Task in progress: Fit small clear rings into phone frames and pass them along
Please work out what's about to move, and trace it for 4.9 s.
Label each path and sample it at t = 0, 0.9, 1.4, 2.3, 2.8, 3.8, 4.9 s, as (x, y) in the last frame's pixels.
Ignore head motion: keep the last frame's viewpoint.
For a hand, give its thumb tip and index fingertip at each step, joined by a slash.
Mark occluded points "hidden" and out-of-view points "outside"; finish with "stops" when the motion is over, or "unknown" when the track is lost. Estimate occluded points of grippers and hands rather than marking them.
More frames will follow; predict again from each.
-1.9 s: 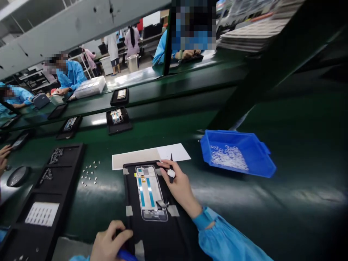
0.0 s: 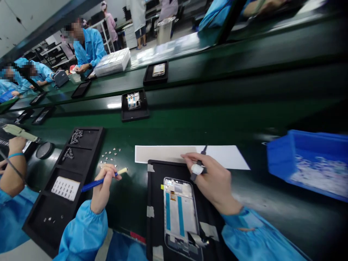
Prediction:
blue pen-shaped pickup tool: (103, 181) (148, 184) (146, 181) (151, 173) (168, 175) (185, 175) (187, 179)
black tweezers with white pad: (198, 167) (199, 182) (197, 182) outside (220, 179) (202, 182) (203, 183)
left hand: (109, 170)/(114, 179) (159, 182)/(160, 184) (158, 179)/(155, 178) (167, 176)/(155, 171) (179, 177)/(175, 174) (194, 179)/(193, 177) (194, 181)/(194, 179)
right hand: (186, 159)/(184, 157) (179, 178)/(184, 170) (179, 178)/(182, 170) (347, 159)/outside (216, 178)/(210, 175) (206, 190)/(194, 177) (209, 191)/(195, 180)

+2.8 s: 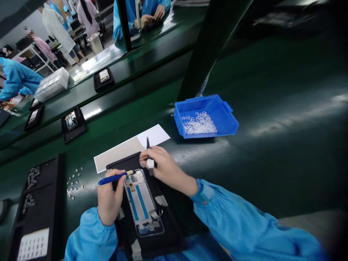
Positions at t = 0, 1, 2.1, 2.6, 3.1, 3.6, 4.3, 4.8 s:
blue pen-shaped pickup tool: (115, 178) (126, 171) (129, 173) (131, 174) (96, 175) (135, 194) (143, 160) (143, 160)
black tweezers with white pad: (150, 160) (145, 168) (145, 168) (145, 168) (144, 170) (166, 150) (161, 137) (159, 139)
left hand: (122, 175)/(122, 173) (133, 170)/(133, 169) (134, 172)/(135, 170) (135, 172)/(137, 171) (105, 172)/(109, 172) (128, 189)/(135, 179) (144, 157)/(142, 152) (145, 157)/(142, 153)
right hand: (148, 160)/(143, 161) (150, 171)/(137, 167) (152, 171)/(138, 169) (150, 171)/(138, 169) (144, 170)/(137, 172) (156, 146)/(148, 142) (148, 139)/(154, 141) (147, 141)/(153, 143)

